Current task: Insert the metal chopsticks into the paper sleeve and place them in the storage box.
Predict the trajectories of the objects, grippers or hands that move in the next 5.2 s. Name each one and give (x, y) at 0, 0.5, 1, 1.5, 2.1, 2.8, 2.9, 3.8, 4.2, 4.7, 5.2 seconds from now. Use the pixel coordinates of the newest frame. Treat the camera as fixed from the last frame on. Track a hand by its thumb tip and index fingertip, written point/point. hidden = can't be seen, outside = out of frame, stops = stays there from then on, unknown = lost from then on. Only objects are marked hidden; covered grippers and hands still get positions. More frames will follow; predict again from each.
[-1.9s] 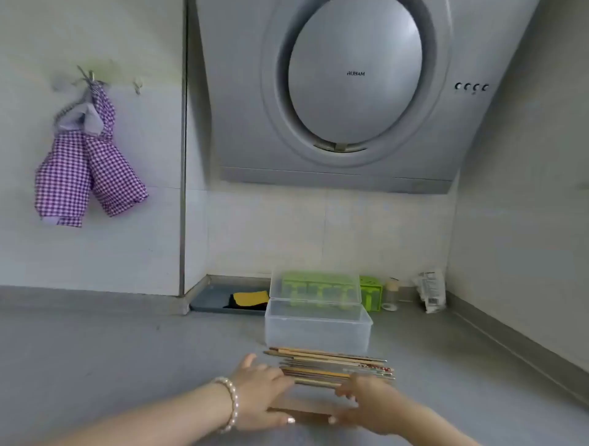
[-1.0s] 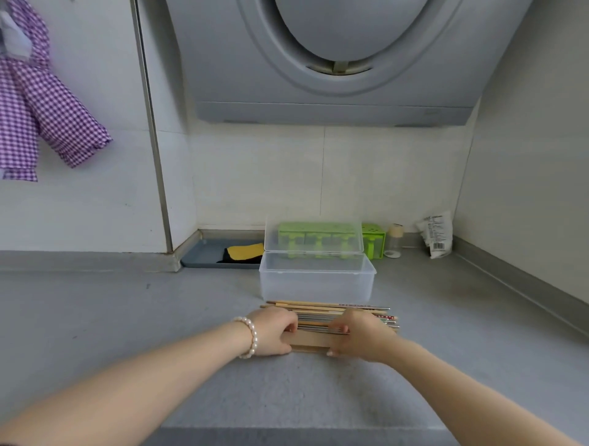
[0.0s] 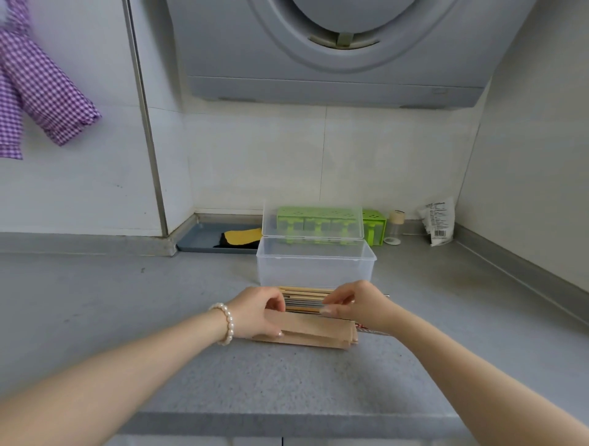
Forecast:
brown paper sleeve: (308, 325) (311, 276) (295, 298) (285, 344) (281, 353) (272, 358) (273, 350) (267, 347) (264, 356) (272, 358) (288, 369)
metal chopstick: hidden hidden hidden hidden hidden (335, 333) (332, 333) (363, 291) (362, 300) (344, 312) (348, 321)
left hand: (286, 331)/(286, 309) (296, 262)/(299, 256) (297, 256)/(307, 266) (320, 266)/(343, 307) (306, 331)/(293, 344) (303, 316)/(297, 331) (298, 306)/(299, 322) (294, 293)/(313, 313) (303, 308)/(313, 325) (321, 315)/(326, 339) (344, 315)/(344, 341)
right hand: (318, 313)/(321, 307) (316, 286)/(323, 291) (317, 306)/(316, 315) (314, 279)/(322, 291) (370, 316)/(366, 312) (363, 337)/(361, 334) (366, 332)/(364, 331) (428, 293)/(414, 286) (406, 291)/(415, 289) (384, 285)/(380, 286) (374, 254)/(374, 273)

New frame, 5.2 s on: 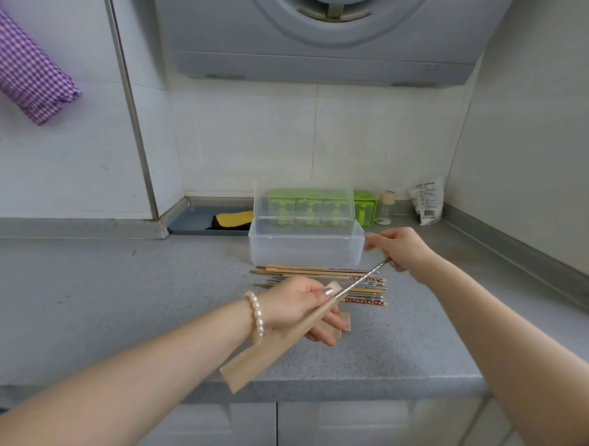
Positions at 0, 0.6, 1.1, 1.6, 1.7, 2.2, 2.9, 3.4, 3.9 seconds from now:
brown paper sleeve: (281, 338) (282, 337) (267, 329) (264, 336) (264, 337) (272, 337) (277, 330) (279, 330) (280, 325)
metal chopstick: (339, 295) (307, 314) (295, 300) (293, 310) (293, 309) (297, 306) (306, 300) stops
metal chopstick: hidden hidden hidden (326, 285) (327, 284) (346, 213) (378, 248) (372, 242) (367, 246)
left hand: (334, 287)/(334, 311) (328, 283)/(330, 305) (304, 280)/(308, 297) (306, 290)/(309, 307) (305, 291)/(309, 306) (306, 289)/(311, 302) (316, 301)/(320, 299) (317, 298)/(319, 299) (318, 295)/(321, 294)
right hand: (364, 230)/(364, 249) (344, 229)/(321, 253) (367, 292)/(357, 286) (362, 282)/(360, 279) (361, 283)/(361, 280) (385, 238)/(383, 232) (412, 210)/(416, 223) (404, 201)/(405, 216) (393, 205)/(394, 221)

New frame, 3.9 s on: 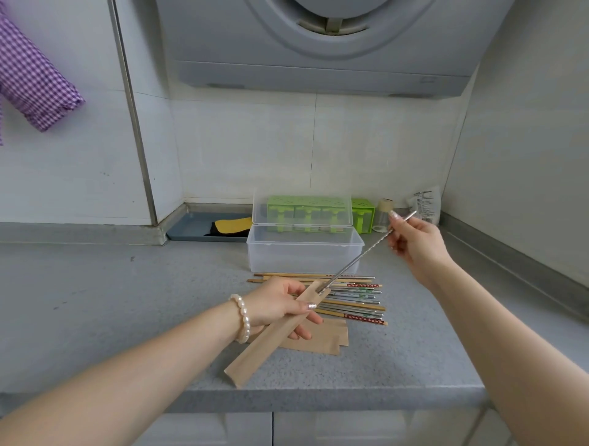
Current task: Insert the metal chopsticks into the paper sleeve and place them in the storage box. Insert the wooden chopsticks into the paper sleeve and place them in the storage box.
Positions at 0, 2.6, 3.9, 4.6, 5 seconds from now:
brown paper sleeve: (277, 333) (290, 267) stops
brown paper sleeve: (308, 342) (308, 342) (285, 330) (320, 271) (285, 293)
wooden chopstick with red patterned end: (327, 313) (327, 313) (303, 279) (357, 253) (339, 262)
left hand: (315, 303)/(318, 301) (278, 293)/(283, 293) (312, 326)/(305, 320) (302, 270)/(303, 270) (287, 256)/(294, 254)
right hand: (389, 214)/(391, 229) (334, 276)/(335, 276) (309, 316)/(322, 314) (341, 281)/(354, 288) (345, 275)/(336, 285)

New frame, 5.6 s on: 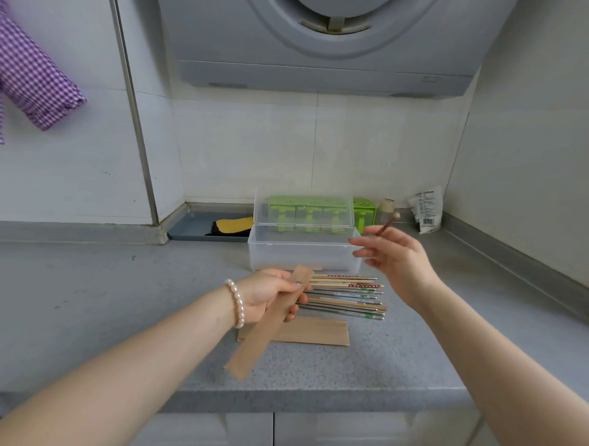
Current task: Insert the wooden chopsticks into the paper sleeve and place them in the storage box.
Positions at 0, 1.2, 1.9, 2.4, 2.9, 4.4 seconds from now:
brown paper sleeve: (269, 324) (269, 335) (269, 334) (270, 335) (276, 333) (264, 345)
wooden chopstick with red patterned end: (373, 239) (372, 247) (379, 246) (377, 245) (402, 233) (329, 291)
left hand: (301, 287)/(311, 291) (303, 293)/(313, 299) (308, 298)/(315, 297) (306, 297)/(315, 297) (305, 281)/(320, 296) (331, 331)/(324, 323)
right hand: (370, 237)/(363, 230) (395, 222)/(377, 238) (405, 220)/(385, 236) (400, 220)/(379, 237) (427, 216)/(403, 229) (322, 315)/(330, 292)

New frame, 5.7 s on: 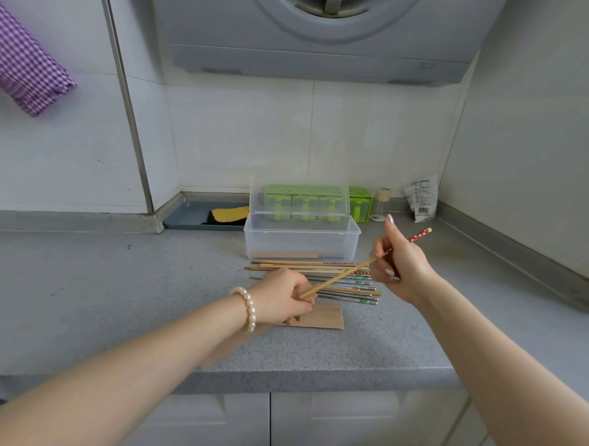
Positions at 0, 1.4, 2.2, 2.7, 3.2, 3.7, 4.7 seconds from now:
brown paper sleeve: (250, 333) (271, 337) (264, 327) (261, 318) (262, 314) (270, 314) (267, 320)
wooden chopstick with red patterned end: (364, 265) (323, 286) (288, 298) (285, 294) (285, 294) (294, 298) (295, 299)
wooden chopstick with red patterned end: (322, 271) (322, 271) (322, 271) (332, 260) (344, 247) (372, 244) (303, 298)
left hand: (314, 304)/(314, 304) (318, 280)/(318, 299) (300, 270)/(306, 287) (296, 292)/(301, 292) (294, 296)/(299, 295) (300, 299)/(306, 299) (299, 302)/(303, 306)
right hand: (386, 217)/(379, 256) (369, 231)/(357, 238) (365, 249)/(363, 248) unknown

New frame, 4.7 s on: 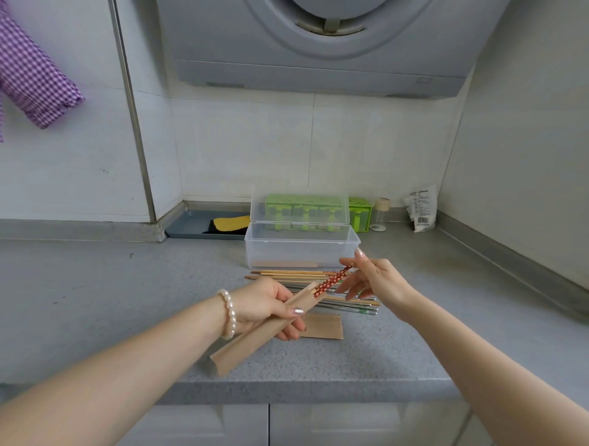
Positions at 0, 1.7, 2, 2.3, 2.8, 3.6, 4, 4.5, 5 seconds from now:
brown paper sleeve: (267, 329) hidden (288, 258) (288, 258) (288, 258) (288, 258) (288, 258) (288, 258) hidden
wooden chopstick with red patterned end: (294, 309) hidden (301, 259) (301, 259) (301, 259) (301, 259) (301, 259) (301, 259) hidden
wooden chopstick with red patterned end: (302, 308) hidden (303, 261) (303, 261) (303, 261) (303, 261) (303, 261) (303, 261) hidden
brown paper sleeve: (302, 326) (302, 326) (302, 326) (290, 324) (290, 320) (302, 302) (302, 294) (301, 286) (299, 284)
wooden chopstick with red patterned end: hidden (304, 269) (304, 269) (304, 269) (306, 271) (306, 271) (307, 271) (317, 217) (273, 243)
left hand: (298, 312)/(303, 316) (287, 298)/(286, 302) (287, 299)/(287, 298) (292, 330)/(292, 306) (293, 308)/(292, 307) (293, 292)/(292, 295) (291, 282)/(290, 286) (298, 280)/(287, 276) (297, 290)/(306, 268)

